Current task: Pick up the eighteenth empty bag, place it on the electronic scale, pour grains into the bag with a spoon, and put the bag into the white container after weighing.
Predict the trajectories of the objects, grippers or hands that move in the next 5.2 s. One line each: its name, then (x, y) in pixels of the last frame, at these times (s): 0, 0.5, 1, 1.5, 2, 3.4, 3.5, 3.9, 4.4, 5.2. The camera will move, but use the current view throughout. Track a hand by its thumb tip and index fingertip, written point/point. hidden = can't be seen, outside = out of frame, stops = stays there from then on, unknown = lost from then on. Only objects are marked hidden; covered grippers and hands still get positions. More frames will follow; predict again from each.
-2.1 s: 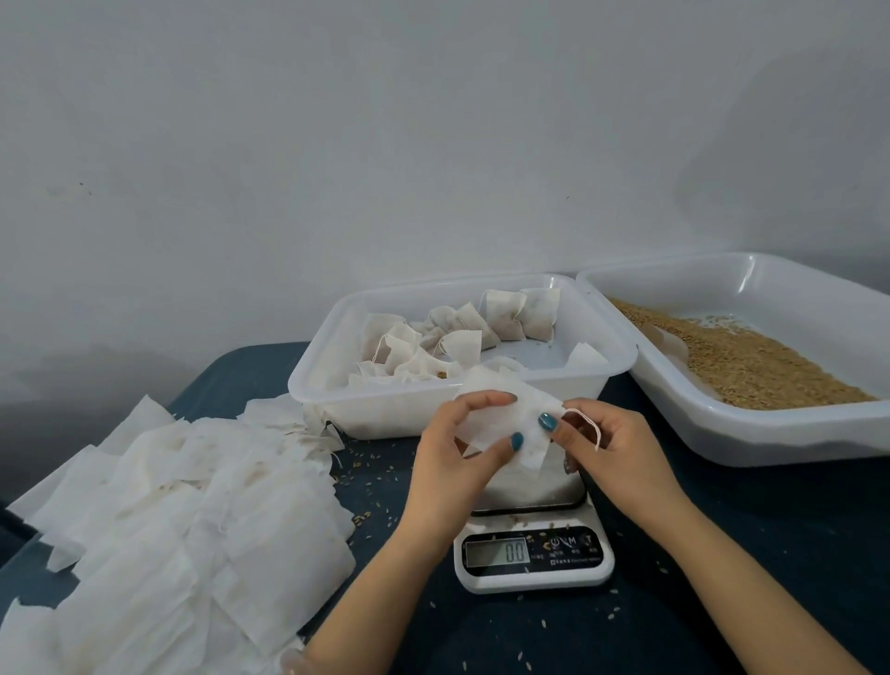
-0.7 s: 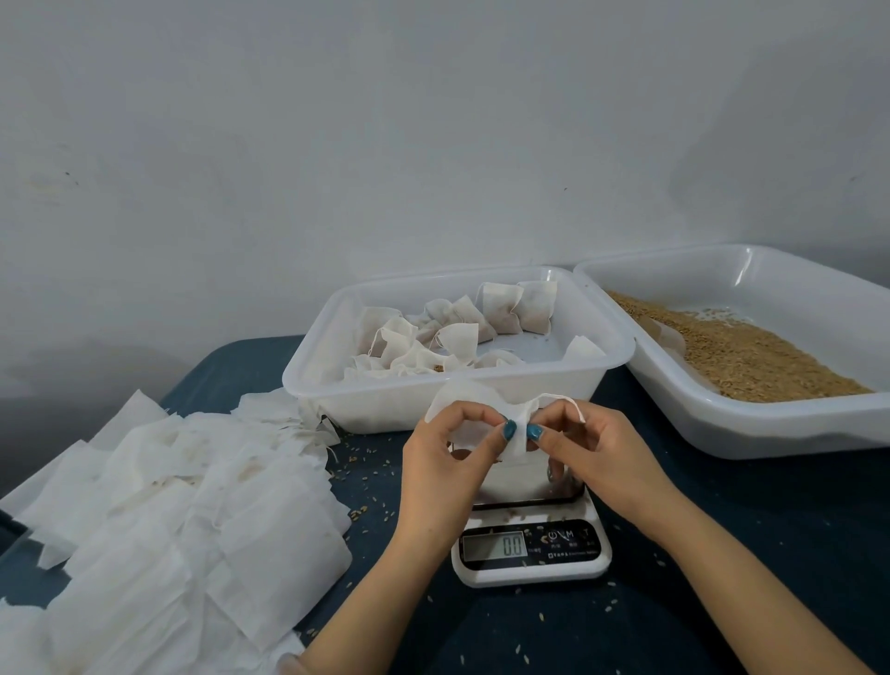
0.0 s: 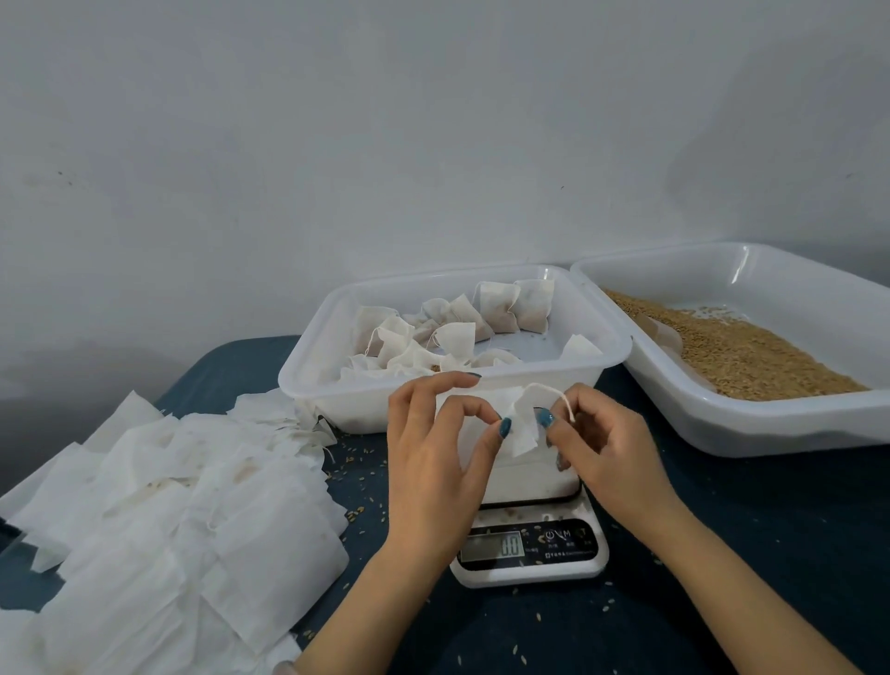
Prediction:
white drawstring filter bag: (498, 420) (500, 429) (502, 449) (494, 457) (484, 450) (484, 443) (485, 443) (487, 445) (484, 445) (469, 425)
clear plastic scoop: (667, 342) (667, 342) (667, 342) (667, 342) (667, 342) (671, 334) (675, 332) (693, 315) (717, 329) (741, 310)
left hand: (501, 416)/(492, 414) (499, 419)/(500, 418) (496, 419)/(485, 440) (526, 493)/(524, 441) (504, 473)/(486, 450) (500, 461)/(480, 458) (501, 462)/(488, 457) (501, 463)/(498, 456) (498, 461)/(493, 455) (504, 435)/(483, 418)
right hand: (542, 413)/(557, 434) (508, 457)/(521, 433) (512, 453)/(513, 445) (515, 447)/(511, 451) (493, 476)/(506, 453) (686, 335)/(720, 327) (675, 337)/(687, 325) (713, 288)/(697, 283) (753, 276)/(720, 295) outside/(839, 291)

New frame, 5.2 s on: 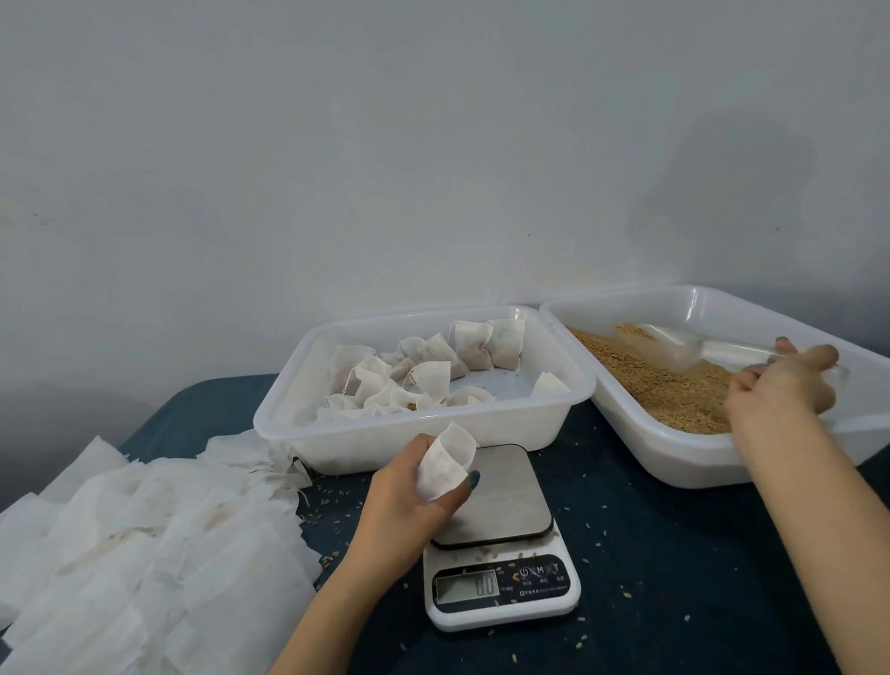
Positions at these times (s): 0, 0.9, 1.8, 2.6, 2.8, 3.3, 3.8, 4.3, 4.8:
white drawstring filter bag: (444, 465) (436, 467) (432, 470) (409, 455) (417, 468) (467, 470) (453, 486) stops
clear plastic scoop: (688, 351) (532, 389) (503, 376) (659, 345) (656, 366) (644, 392) stops
left hand: (478, 474)/(458, 457) (459, 473)/(446, 460) (458, 467)/(449, 450) (424, 430)/(441, 454) (422, 436)/(443, 444) (443, 439)/(467, 423) (419, 449)/(421, 434) (407, 445)/(409, 444) (362, 436)/(367, 489)
right hand: (820, 347)/(770, 334) (618, 288)/(590, 321) (592, 214)/(559, 291) (717, 319)/(706, 321) (666, 346)/(668, 346) (616, 394)/(647, 369) (528, 450)/(549, 468) (542, 455)/(563, 480) (546, 454)/(565, 479)

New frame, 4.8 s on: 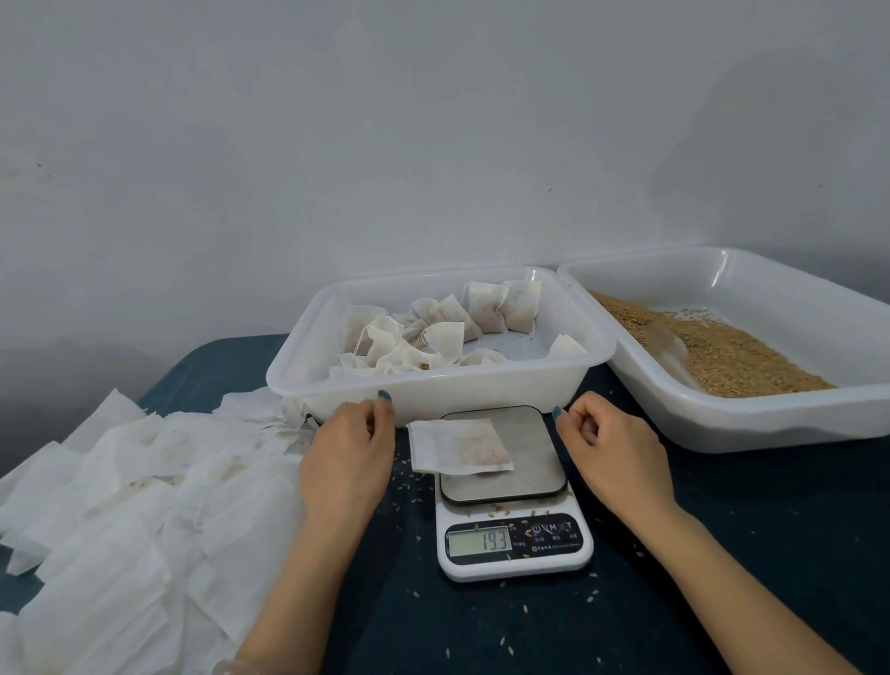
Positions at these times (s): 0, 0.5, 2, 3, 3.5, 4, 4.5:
white drawstring filter bag: (462, 447) (473, 434) (491, 421) (475, 425) (464, 432) (461, 434) (456, 428)
clear plastic scoop: (669, 355) (669, 355) (669, 355) (669, 349) (668, 339) (594, 299) (548, 383)
left hand: (374, 393)/(379, 445) (478, 454)/(469, 432) (523, 458)/(492, 362) (511, 427)/(485, 425) (501, 440)/(475, 416) (489, 432)/(467, 426) (495, 429)/(463, 411)
right hand: (561, 415)/(580, 440) (498, 459)/(508, 406) (521, 407)/(517, 402) (670, 358)/(697, 385) (693, 331)/(682, 360) (634, 327)/(631, 312) (638, 379)/(604, 356)

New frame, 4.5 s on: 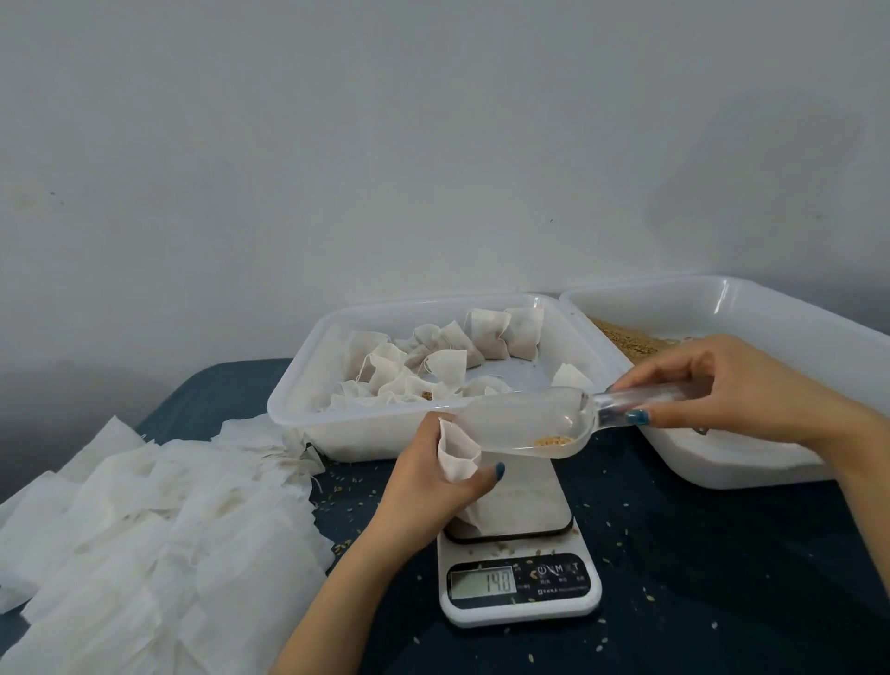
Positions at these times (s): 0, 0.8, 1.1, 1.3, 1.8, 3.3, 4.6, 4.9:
white drawstring filter bag: (459, 462) (473, 462) (467, 463) (457, 462) (484, 470) (490, 481) (485, 386) (485, 386)
clear plastic scoop: (553, 419) (533, 381) (530, 371) (563, 334) (657, 373) (665, 384) stops
white drawstring filter bag: (260, 585) (260, 585) (260, 585) (260, 585) (260, 585) (260, 585) (260, 585) (278, 582)
left hand: (499, 464)/(466, 444) (510, 466)/(477, 455) (503, 460)/(471, 455) (474, 443)/(484, 453) (473, 432)/(499, 434) (468, 455)/(495, 441) (453, 410)/(440, 425) (298, 568)/(312, 499)
right hand: (645, 418)/(610, 392) (570, 349)/(543, 330) (571, 337)/(545, 319) (627, 305)/(610, 296) (674, 394)/(654, 378) (574, 445)/(587, 476) (569, 450)/(583, 481) (572, 452)/(587, 483)

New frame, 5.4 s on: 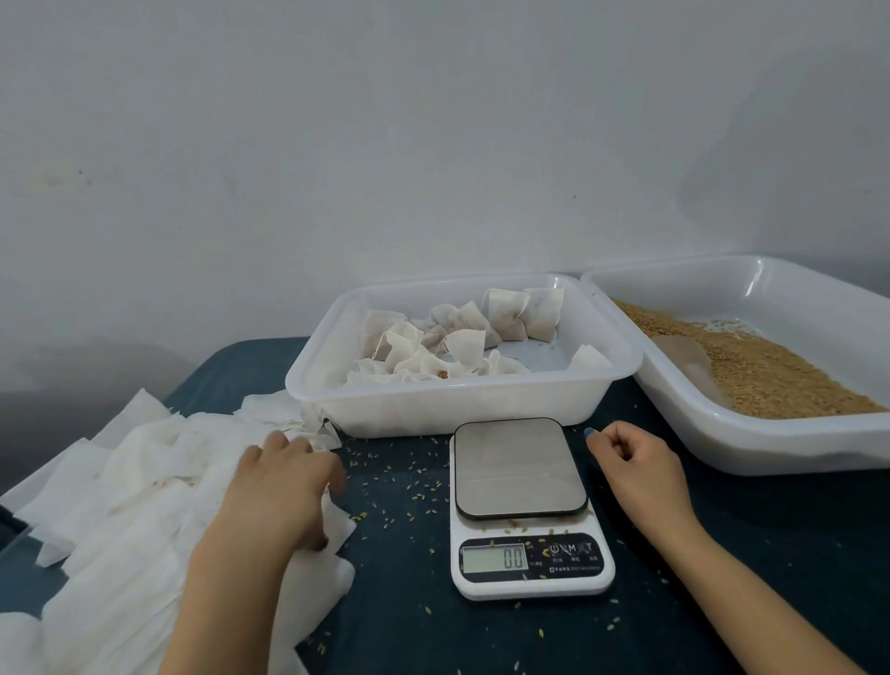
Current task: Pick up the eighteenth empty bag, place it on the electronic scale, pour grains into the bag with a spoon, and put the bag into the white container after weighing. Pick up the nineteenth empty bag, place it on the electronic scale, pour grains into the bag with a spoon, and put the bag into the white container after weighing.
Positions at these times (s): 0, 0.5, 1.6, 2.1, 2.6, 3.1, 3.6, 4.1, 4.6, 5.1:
white drawstring filter bag: (296, 550) (294, 529) (328, 471) (376, 434) (497, 425) (513, 445) (508, 433) (493, 457) (512, 479) (488, 443)
left hand: (321, 525)/(340, 488) (298, 485)/(316, 485) (318, 417)/(317, 430) (385, 383)/(373, 397) (504, 423)/(515, 403) (530, 465)/(541, 397) (507, 448)/(533, 404) (490, 453)/(494, 413) (542, 496)/(529, 443) (504, 469)/(490, 442)
right hand: (590, 433)/(602, 465) (590, 433)/(602, 465) (583, 432)/(597, 463) (554, 433)/(575, 462) (516, 447)/(501, 428) (530, 437)/(511, 430) (522, 442)/(507, 441) (526, 475)/(550, 493) (539, 476)/(568, 494) (540, 479)/(515, 455)

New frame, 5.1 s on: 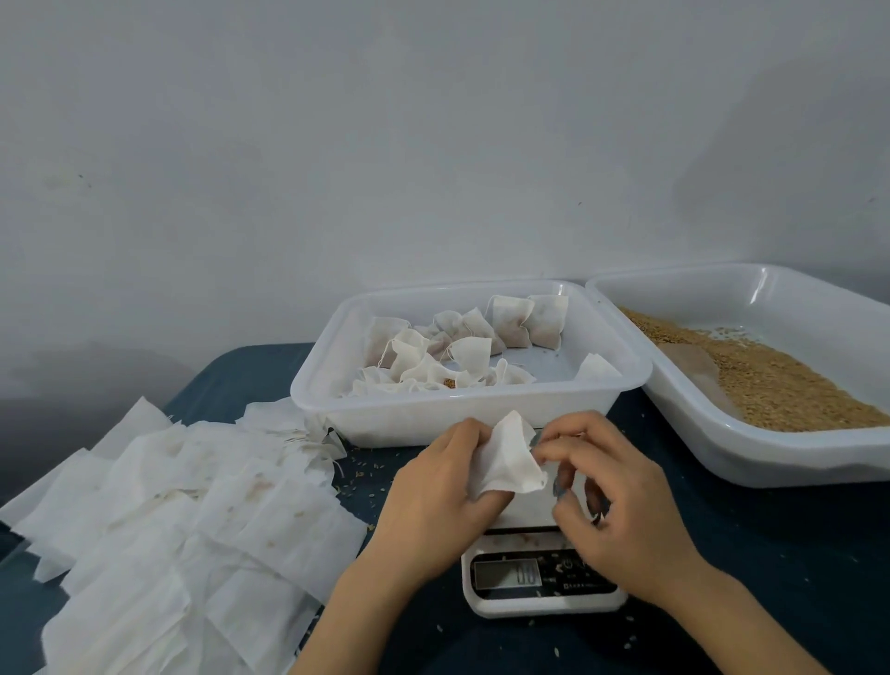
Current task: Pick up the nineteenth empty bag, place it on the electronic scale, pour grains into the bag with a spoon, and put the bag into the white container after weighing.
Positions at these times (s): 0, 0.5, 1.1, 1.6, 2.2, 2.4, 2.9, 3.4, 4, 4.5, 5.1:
clear plastic scoop: (698, 374) (698, 374) (698, 374) (698, 374) (698, 374) (698, 374) (698, 374) (694, 365) (727, 365) (711, 375) (722, 371)
white drawstring filter bag: (506, 459) (513, 480) (518, 491) (514, 471) (511, 494) (507, 487) (487, 449) stops
left hand: (518, 483)/(503, 454) (530, 516)/(524, 452) (519, 515)/(515, 474) (527, 498)/(514, 437) (523, 521)/(516, 486) (522, 515)/(512, 486) (511, 472)/(497, 453) (510, 461)/(495, 446) (513, 469)/(501, 448) (516, 472)/(508, 445) (503, 471)/(501, 444)
right hand: (556, 494)/(530, 469) (535, 485)/(531, 483) (509, 523)/(506, 494) (519, 515)/(513, 465) (509, 542)/(503, 506) (511, 531)/(528, 500) (605, 398)/(595, 375) (702, 377)/(725, 403) (781, 375)/(768, 364) (741, 374)/(751, 386) (755, 367)/(791, 385)

